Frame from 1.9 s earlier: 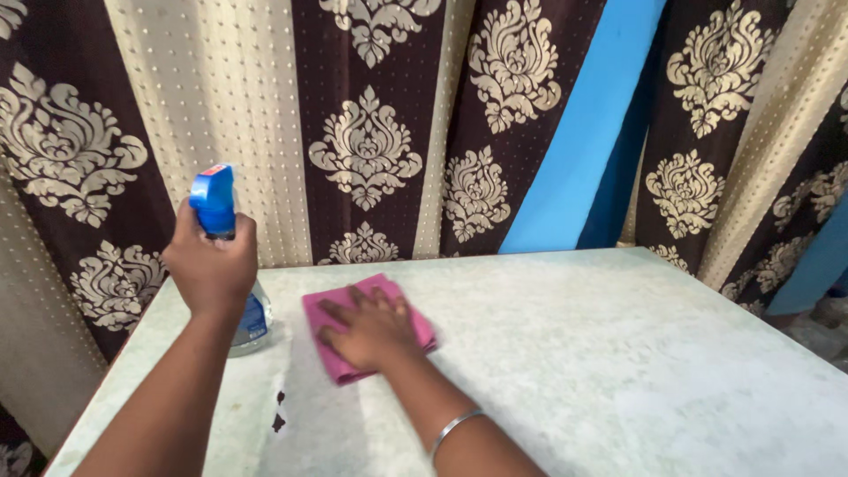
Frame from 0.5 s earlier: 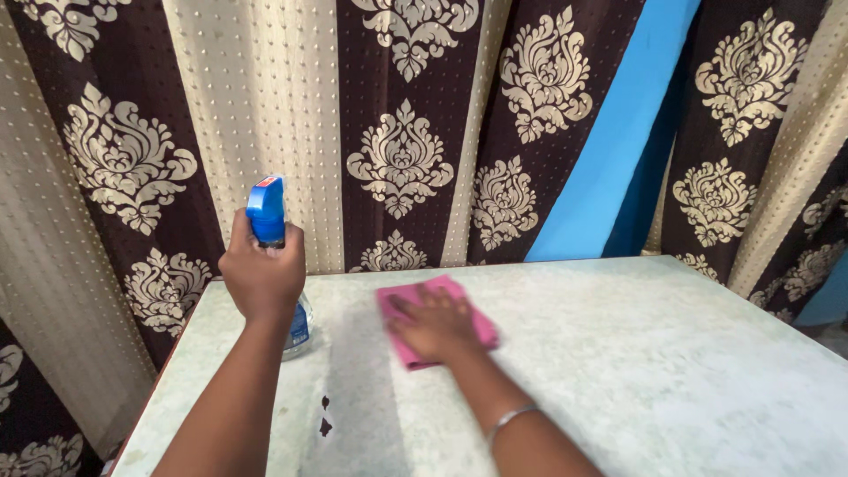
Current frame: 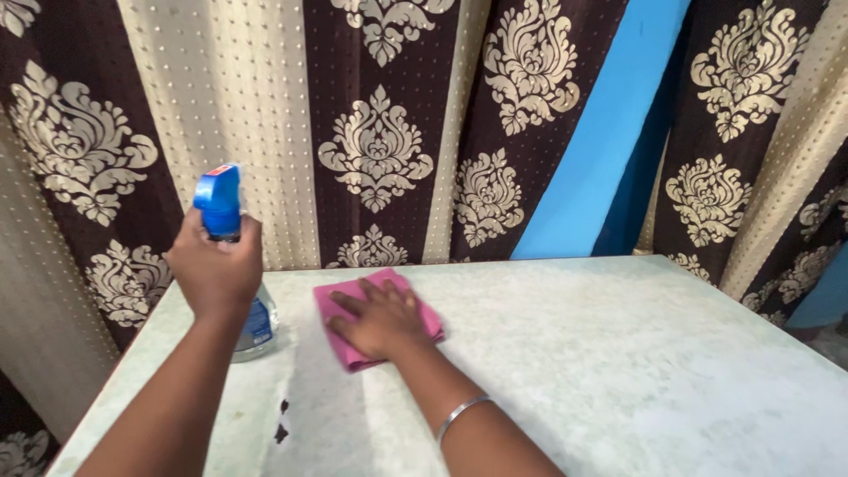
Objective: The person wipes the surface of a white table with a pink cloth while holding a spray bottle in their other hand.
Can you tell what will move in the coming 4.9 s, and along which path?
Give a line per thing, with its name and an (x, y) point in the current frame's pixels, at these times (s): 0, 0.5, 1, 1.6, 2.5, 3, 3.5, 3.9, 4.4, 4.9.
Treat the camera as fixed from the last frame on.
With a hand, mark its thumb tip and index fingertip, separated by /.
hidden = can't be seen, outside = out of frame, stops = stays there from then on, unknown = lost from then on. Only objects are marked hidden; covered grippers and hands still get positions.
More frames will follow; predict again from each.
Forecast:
pink cloth: (378, 318) (556, 296) (523, 310) (372, 349) (592, 326) (688, 356) (724, 369) (728, 363) (720, 350) (676, 304)
spray bottle with blue nozzle: (237, 265) (234, 267) (236, 266) (235, 272) (232, 276) (365, 279) (562, 303) (578, 293) (524, 258) (474, 237)
left hand: (246, 216)/(232, 224) (243, 217)/(230, 236) (246, 215)/(231, 229) (251, 224)/(241, 243) (246, 230)/(231, 241) (403, 246)/(381, 219) (619, 254)/(588, 265) (619, 257)/(599, 268) (561, 222)/(541, 215) (492, 193)/(480, 206)
right hand: (327, 320)/(332, 293) (514, 290)/(519, 268) (478, 300)/(484, 279) (322, 354)/(327, 319) (548, 318)/(551, 293) (637, 342)/(643, 316) (673, 351)/(681, 326) (675, 342)/(681, 321) (671, 329)/(679, 310) (632, 286)/(636, 272)

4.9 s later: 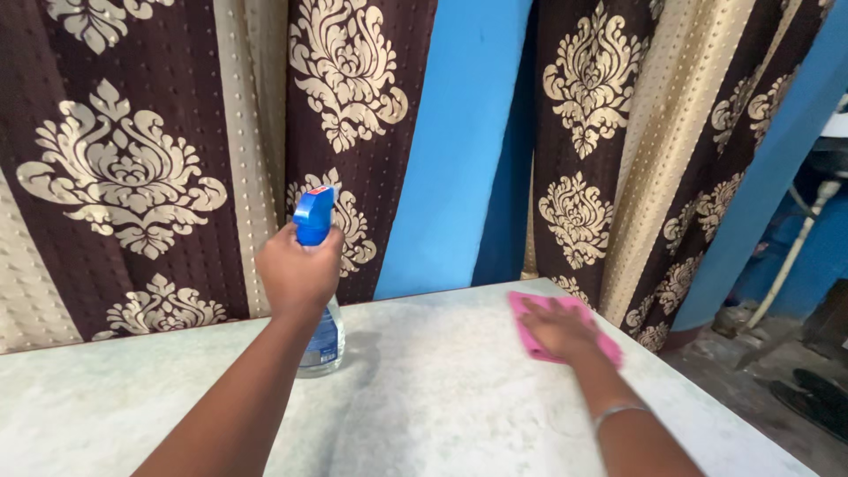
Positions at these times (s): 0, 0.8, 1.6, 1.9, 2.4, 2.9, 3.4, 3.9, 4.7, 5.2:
pink cloth: (562, 329) (467, 311) (475, 308) (475, 304) (554, 301) (479, 309) (471, 309) (566, 309) (441, 317) (467, 309)
right hand: (519, 313)/(524, 296) (459, 318)/(452, 299) (460, 318)/(456, 295) (469, 319)/(465, 299) (529, 301)/(542, 286) (455, 319)/(463, 295) (435, 310)/(445, 285) (529, 299)/(545, 284) (403, 315)/(410, 292) (437, 311)/(440, 290)

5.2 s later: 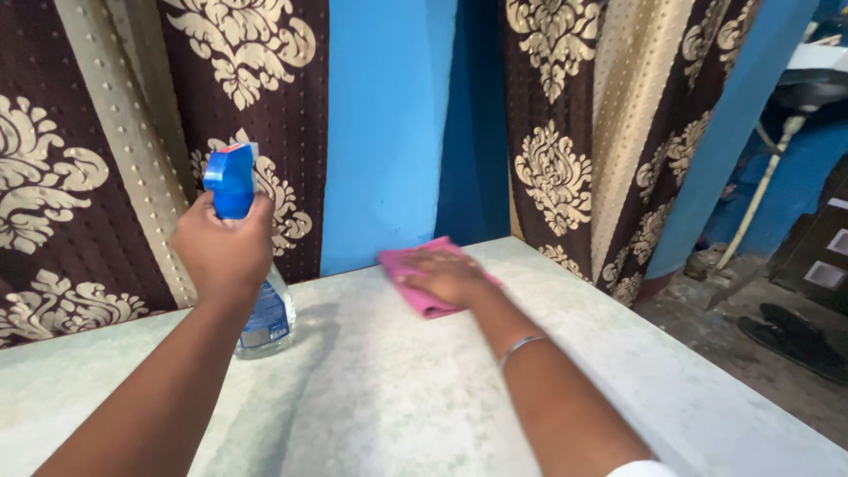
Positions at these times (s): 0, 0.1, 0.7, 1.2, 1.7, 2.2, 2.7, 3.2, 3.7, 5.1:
pink cloth: (435, 276) (466, 274) (490, 278) (359, 310) (487, 281) (500, 285) (361, 315) (484, 275) (516, 274) (495, 273)
spray bottle with blue nozzle: (250, 252) (251, 252) (252, 248) (251, 251) (251, 250) (256, 248) (258, 249) (264, 250) (267, 248) (273, 248)
left hand: (262, 196)/(252, 209) (264, 195)/(253, 208) (264, 192)/(255, 204) (260, 193)/(249, 206) (263, 196)/(256, 208) (271, 193)/(258, 207) (270, 194)/(258, 208) (278, 195)/(263, 207) (282, 193)/(269, 205) (287, 196)/(276, 208)
right hand: (402, 280)/(406, 258) (433, 278)/(433, 256) (448, 277)/(455, 254) (307, 321)/(318, 286) (450, 282)/(453, 257) (458, 286)/(463, 262) (315, 332)/(311, 299) (445, 274)/(452, 252) (477, 270)/(489, 249) (453, 270)/(466, 249)

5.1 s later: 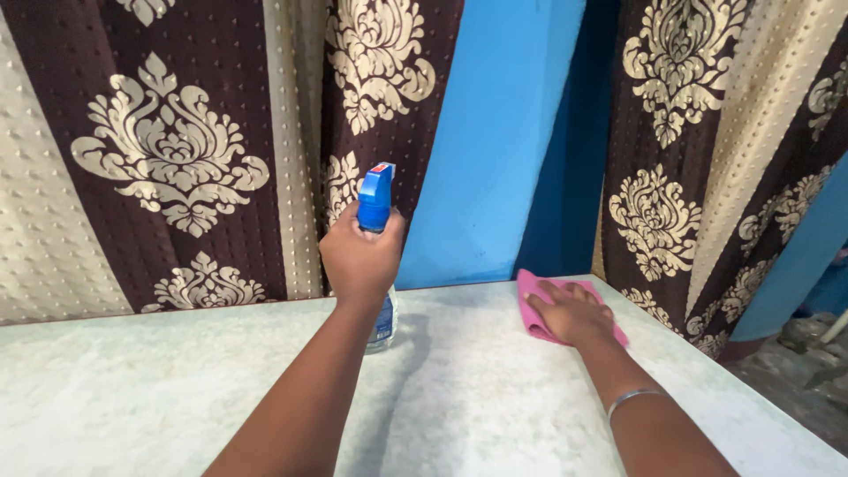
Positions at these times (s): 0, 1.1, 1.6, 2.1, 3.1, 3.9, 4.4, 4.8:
pink cloth: (568, 309) (488, 322) (621, 336) (625, 337) (624, 366) (576, 355) (462, 348) (591, 341)
spray bottle with blue nozzle: (375, 258) (371, 262) (374, 265) (440, 323) (440, 365) (395, 315) stops
left hand: (395, 213)/(381, 222) (391, 210)/(379, 223) (394, 214)/(381, 227) (486, 259)/(471, 265) (503, 285)/(476, 309) (424, 260)/(409, 260) (415, 258)/(396, 262) (417, 253)/(398, 266)
right hand: (525, 300)/(538, 280) (450, 319)/(448, 293) (576, 328)/(580, 302) (580, 329)/(585, 303) (574, 354)/(584, 327) (544, 328)/(544, 312) (417, 348)/(414, 326) (549, 326)/(549, 307)

